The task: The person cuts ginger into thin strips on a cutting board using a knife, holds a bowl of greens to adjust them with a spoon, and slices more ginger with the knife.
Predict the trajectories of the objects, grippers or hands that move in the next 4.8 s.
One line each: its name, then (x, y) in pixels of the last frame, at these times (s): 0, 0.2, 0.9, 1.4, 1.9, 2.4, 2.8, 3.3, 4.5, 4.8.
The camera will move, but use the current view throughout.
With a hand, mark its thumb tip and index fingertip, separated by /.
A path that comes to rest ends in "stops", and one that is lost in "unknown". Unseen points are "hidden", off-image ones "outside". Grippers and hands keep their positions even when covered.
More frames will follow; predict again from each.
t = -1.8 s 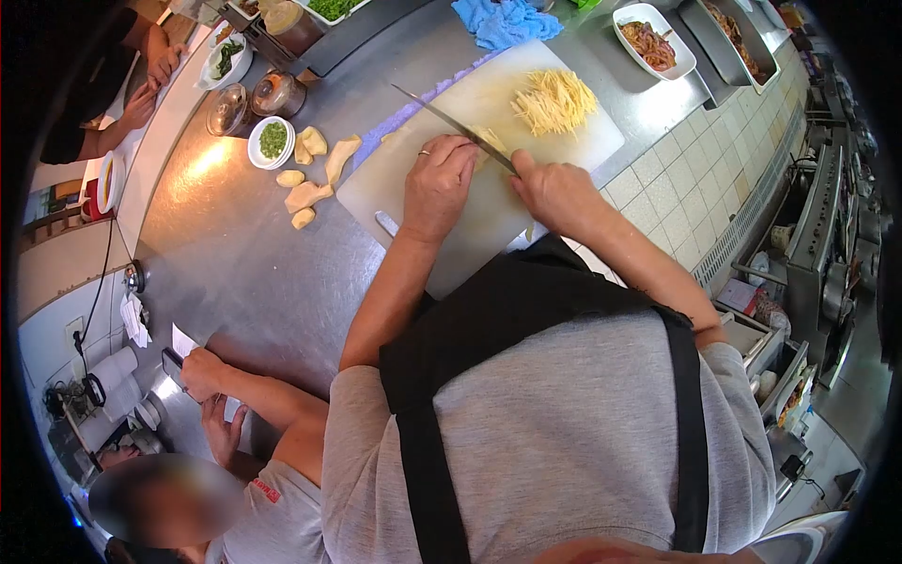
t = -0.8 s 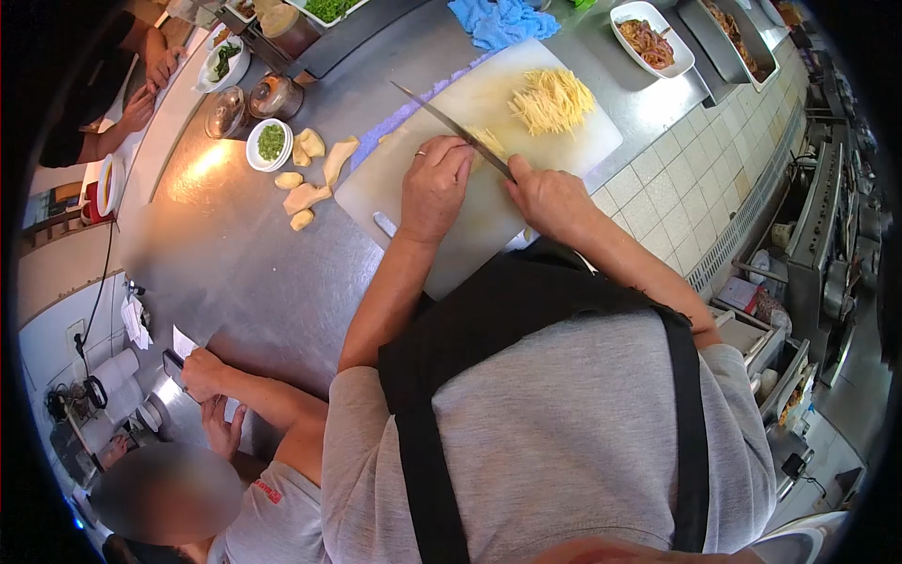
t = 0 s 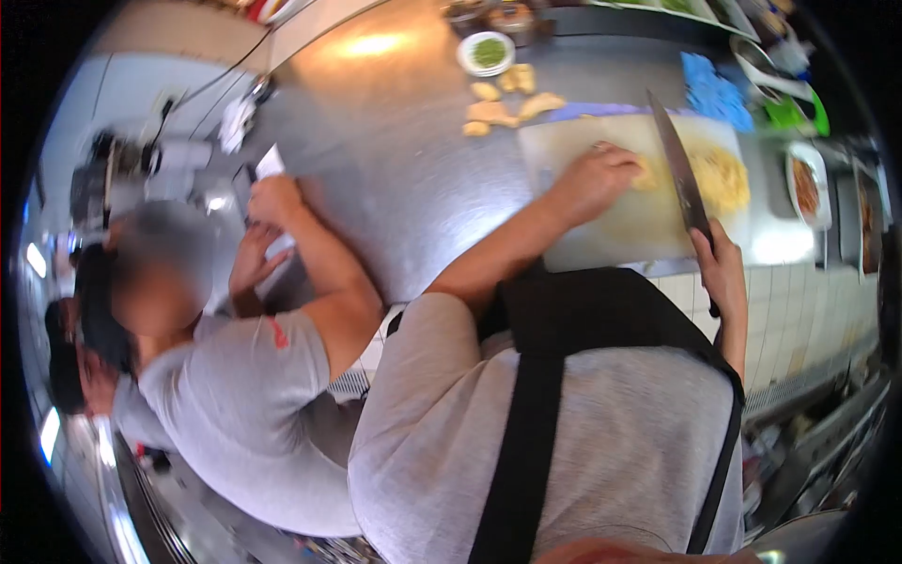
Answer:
black-handled kitchen knife: (688, 197) (679, 197) (693, 185) (688, 182) (688, 188) (679, 172) (680, 173) (680, 184) (672, 170) (673, 174)
small stack of ginger slices: (643, 173) (642, 172) (678, 188) (678, 194) (678, 195) (675, 194) stops
left hand: (625, 182)/(637, 174) (625, 183)/(636, 176) (665, 191)/(675, 184) (668, 191)/(679, 185) (665, 190)/(679, 185) (666, 190)/(677, 186) stops
right hand: (693, 229)/(702, 228) (688, 229)/(692, 228) (701, 243)/(713, 244) (700, 241)/(710, 244) (694, 245)/(707, 248) (688, 233)/(699, 235) (690, 231)/(701, 235) (685, 240)/(699, 241) (683, 231)/(695, 233) (682, 233)/(694, 235)

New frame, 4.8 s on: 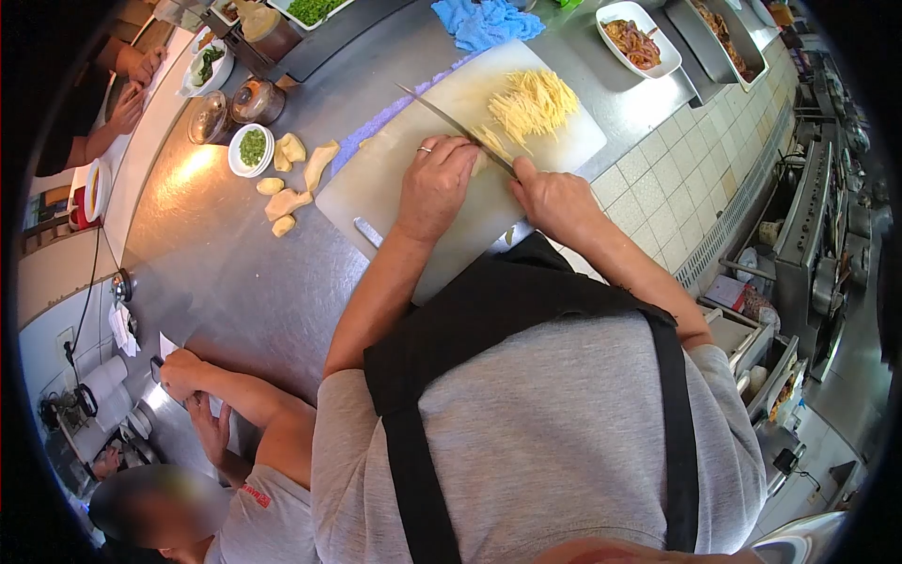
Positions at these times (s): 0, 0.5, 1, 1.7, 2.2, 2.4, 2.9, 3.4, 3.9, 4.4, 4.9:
black-handled kitchen knife: (472, 137) (471, 135) (480, 147) (483, 153) (467, 141) (481, 154) (465, 141) (480, 153) (473, 150) (477, 153) (521, 131)
right hand: (517, 186)/(531, 179) (511, 183)/(525, 174) (525, 195)/(539, 185) (522, 200)/(538, 188) (515, 188)/(527, 182) (523, 199)/(538, 192) (515, 188)/(526, 181) (522, 199)/(537, 189) (519, 196)/(533, 188) (526, 206)/(531, 196) (546, 174)/(553, 162)

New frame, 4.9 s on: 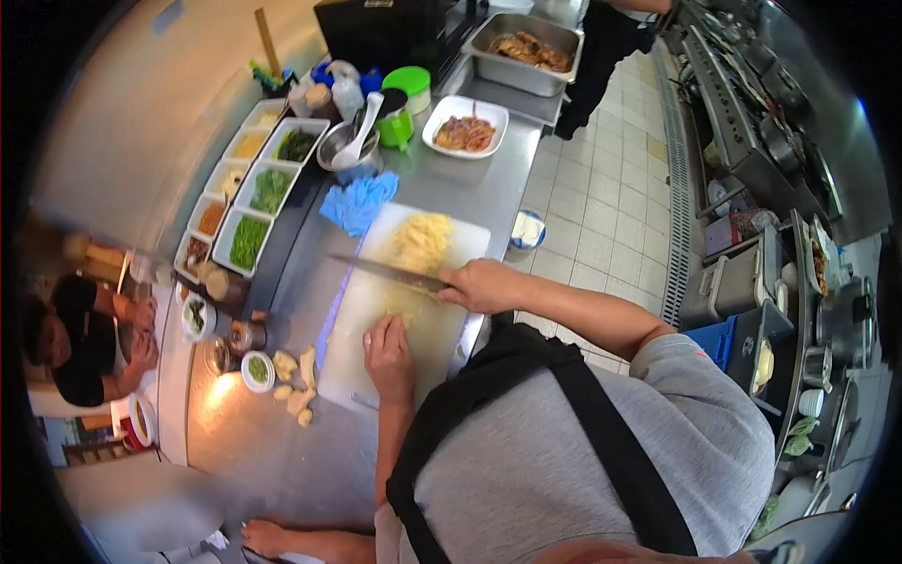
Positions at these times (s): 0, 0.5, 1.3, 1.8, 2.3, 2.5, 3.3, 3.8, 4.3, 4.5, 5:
black-handled kitchen knife: (411, 279) (409, 310) (431, 303) (420, 304) (398, 314) (398, 313) (393, 314) (397, 318) (385, 314) (397, 320) (387, 316)
right hand: (444, 298)/(448, 284) (451, 329)/(460, 316) (472, 325)/(482, 313) (463, 324)/(472, 310) (446, 328)/(451, 315) (442, 326)/(446, 315) (439, 327)/(444, 315) (443, 330)/(449, 318) (436, 329)/(441, 317) stops

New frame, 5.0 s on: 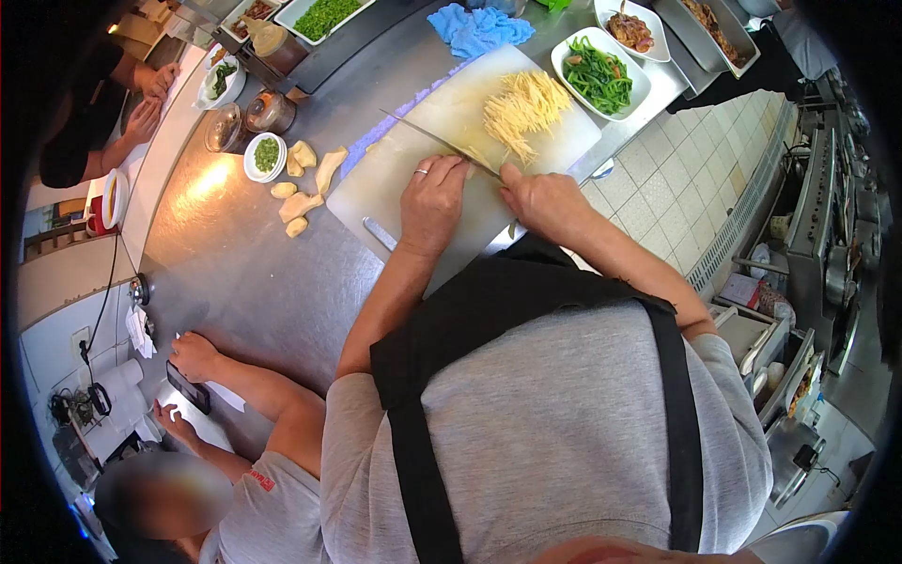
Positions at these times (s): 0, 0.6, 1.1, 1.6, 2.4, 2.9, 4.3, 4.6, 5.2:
left hand: (459, 178)/(464, 167) (461, 177)/(464, 167) (461, 174)/(461, 171) (454, 184)/(457, 174) (458, 188)/(462, 175) (453, 189)/(460, 175) (454, 200)/(463, 180) stops

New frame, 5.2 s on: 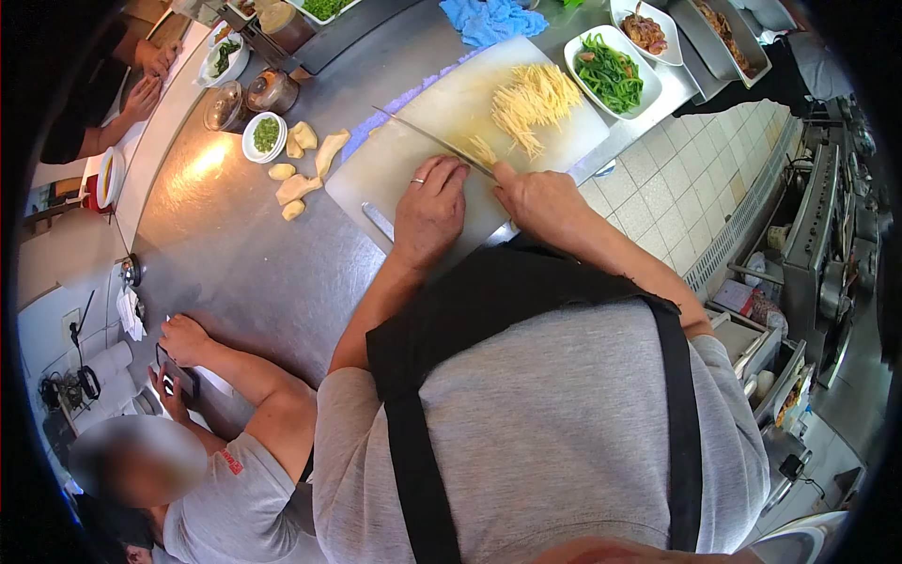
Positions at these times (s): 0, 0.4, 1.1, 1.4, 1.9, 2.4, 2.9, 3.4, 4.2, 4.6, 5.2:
black-handled kitchen knife: (452, 149) (454, 152) (588, 129) (613, 112) (663, 127) (680, 104) (680, 107) (686, 103) (653, 123) stops
white square bowl of cooked greens: (612, 73) (612, 73) (612, 73) (612, 73) (612, 73) (612, 73) (612, 73) (612, 73) (599, 73) (606, 83) (469, 118)
left hand: (456, 189)/(466, 168) (454, 188)/(463, 172) (433, 174)/(435, 161) (431, 171)/(433, 162) (470, 123)/(468, 105) (528, 75)/(523, 65) (573, 94)/(568, 82) (586, 108)/(584, 99) (455, 141)/(443, 142) (535, 138)/(530, 145) (425, 108)/(442, 99)
right hand: (500, 193)/(513, 184) (494, 195)/(507, 186) (562, 167)/(573, 158) (573, 141)/(581, 135) (597, 133)/(592, 141) (606, 146)/(615, 127) (602, 140)/(610, 127) (608, 136)/(611, 127) (663, 80)/(672, 83) (669, 97)/(661, 92) (591, 6)/(591, 6)

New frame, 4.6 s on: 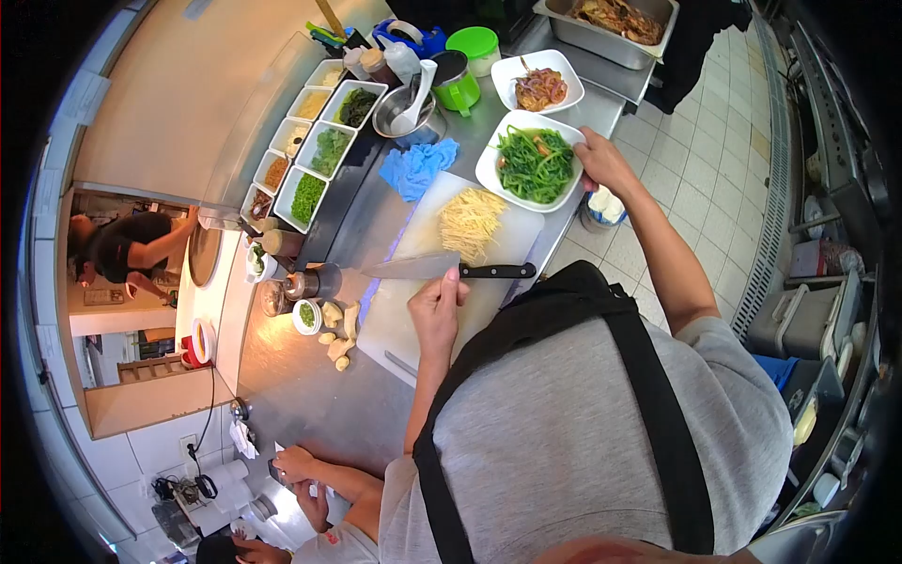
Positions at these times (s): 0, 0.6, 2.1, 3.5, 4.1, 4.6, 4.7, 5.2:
white square bowl of cooked greens: (533, 162) (426, 267) (603, 293) (822, 239) (823, 225) (829, 225) stops
large white plastic spoon: (414, 106) (414, 106) (661, 410) (852, 256) (843, 240) stops
left hand: (457, 274)/(462, 278) (371, 293)/(388, 273) (593, 247)/(613, 263) (840, 206)/(834, 218) (842, 199)/(832, 208) (848, 204)/(838, 211) (848, 206)/(838, 212) (852, 215)/(840, 218)
right hand: (577, 145)/(574, 142) (441, 137)/(447, 130) (615, 443)/(634, 433) (857, 295)/(857, 279) (847, 267)/(847, 256) stops

